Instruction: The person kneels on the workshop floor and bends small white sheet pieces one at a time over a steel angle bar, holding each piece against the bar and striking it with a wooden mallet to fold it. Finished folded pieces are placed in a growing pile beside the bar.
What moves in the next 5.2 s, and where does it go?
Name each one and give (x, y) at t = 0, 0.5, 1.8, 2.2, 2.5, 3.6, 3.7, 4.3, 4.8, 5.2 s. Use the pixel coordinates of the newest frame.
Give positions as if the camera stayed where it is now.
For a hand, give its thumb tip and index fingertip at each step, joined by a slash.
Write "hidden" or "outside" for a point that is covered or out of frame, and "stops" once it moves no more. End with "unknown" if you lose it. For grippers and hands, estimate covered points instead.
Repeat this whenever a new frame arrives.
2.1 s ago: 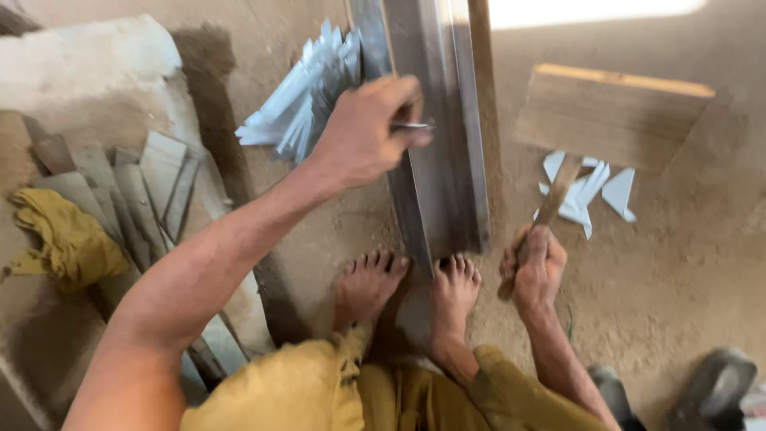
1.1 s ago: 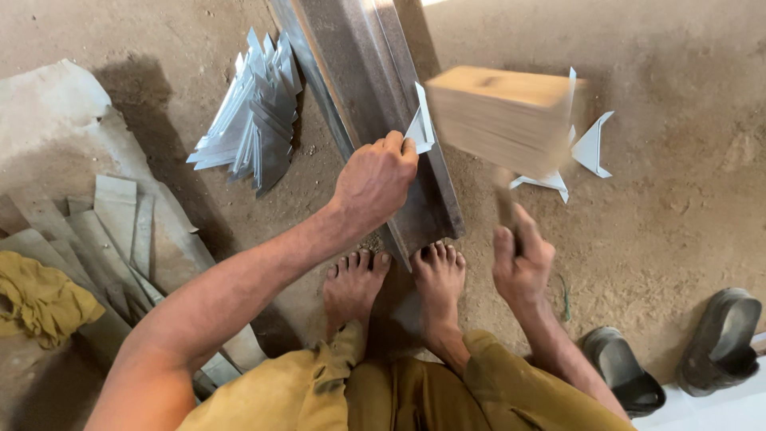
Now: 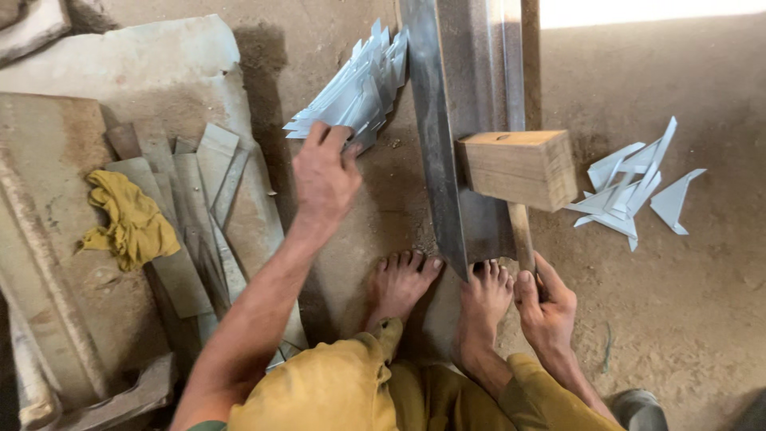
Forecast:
wooden mallet: (517, 170) (571, 142) (554, 152) (574, 154) (653, 163) (642, 233) (560, 158) (694, 229) (756, 283) (575, 137)
left hand: (357, 146)/(351, 130) (442, 175)/(442, 154) (440, 174)/(443, 158) (439, 173)/(444, 155) (442, 173)/(444, 155) (437, 173)/(438, 153) (439, 170)/(439, 149) (439, 174)/(436, 162) (454, 169)/(433, 149) (457, 166)/(431, 166)
right hand: (523, 274)/(528, 251) (550, 266)/(546, 258) (545, 260)/(548, 273) (547, 265)/(545, 278) (587, 290)/(569, 295) (552, 279)/(543, 289) (541, 267)/(536, 285) (565, 299)/(539, 300) (632, 323)/(590, 301) (539, 256)/(523, 281)

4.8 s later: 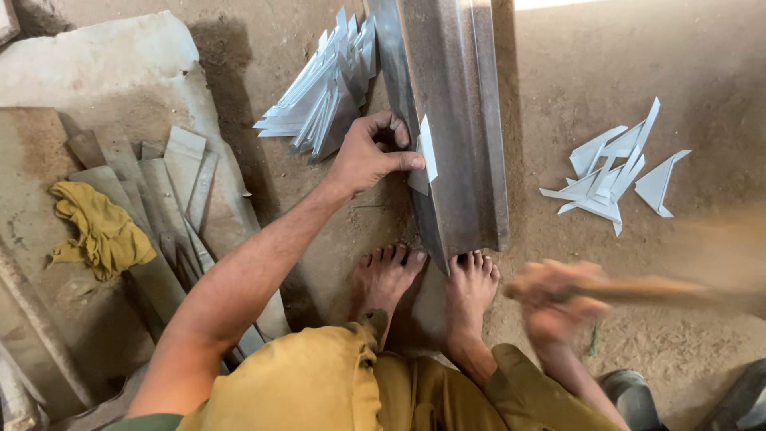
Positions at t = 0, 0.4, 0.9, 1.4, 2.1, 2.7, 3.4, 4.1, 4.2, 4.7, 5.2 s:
wooden mallet: (733, 269) (555, 122) (692, 103) (555, 122) (541, 169) (548, 162) (485, 160) (730, 211) (557, 137) (643, 118) (645, 125)
white triangular sheet piece: (423, 158) (423, 160) (479, 117) (475, 115) (482, 261) (414, 131) (402, 128) (414, 132) stops
left hand: (431, 161)/(409, 141) (434, 158)/(407, 158) (475, 94)/(466, 82) (473, 107)/(455, 95) (462, 299)/(460, 272) (397, 130)/(399, 125) (395, 127)/(391, 134) (398, 123)/(392, 128) (400, 122)/(392, 129) (399, 120)/(394, 125) (406, 112)/(391, 107)
right hand: (611, 311)/(571, 289) (523, 245)/(508, 270) (595, 255)/(616, 223) (538, 256)/(553, 227) (496, 274)/(487, 266) (565, 256)/(579, 257) (521, 264)/(526, 273) (598, 294)/(567, 276) (522, 247)/(519, 257) (561, 253)/(531, 262) (570, 253)/(539, 260)

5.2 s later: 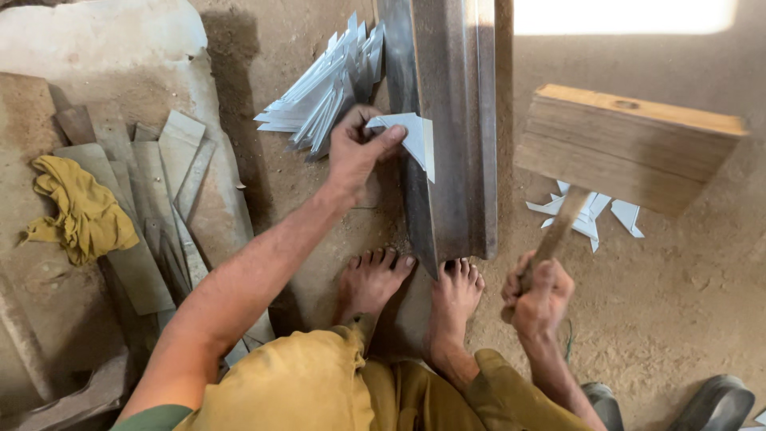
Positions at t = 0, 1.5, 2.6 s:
wooden mallet: (622, 150) (578, 116) (560, 166)
white triangular sheet piece: (413, 135) (497, 133) (478, 149)
left hand: (408, 119)/(392, 113) (467, 157)/(478, 136) (444, 182)/(458, 158)
right hand: (551, 264)/(521, 271) (542, 239)/(544, 218) (536, 269)/(545, 248)

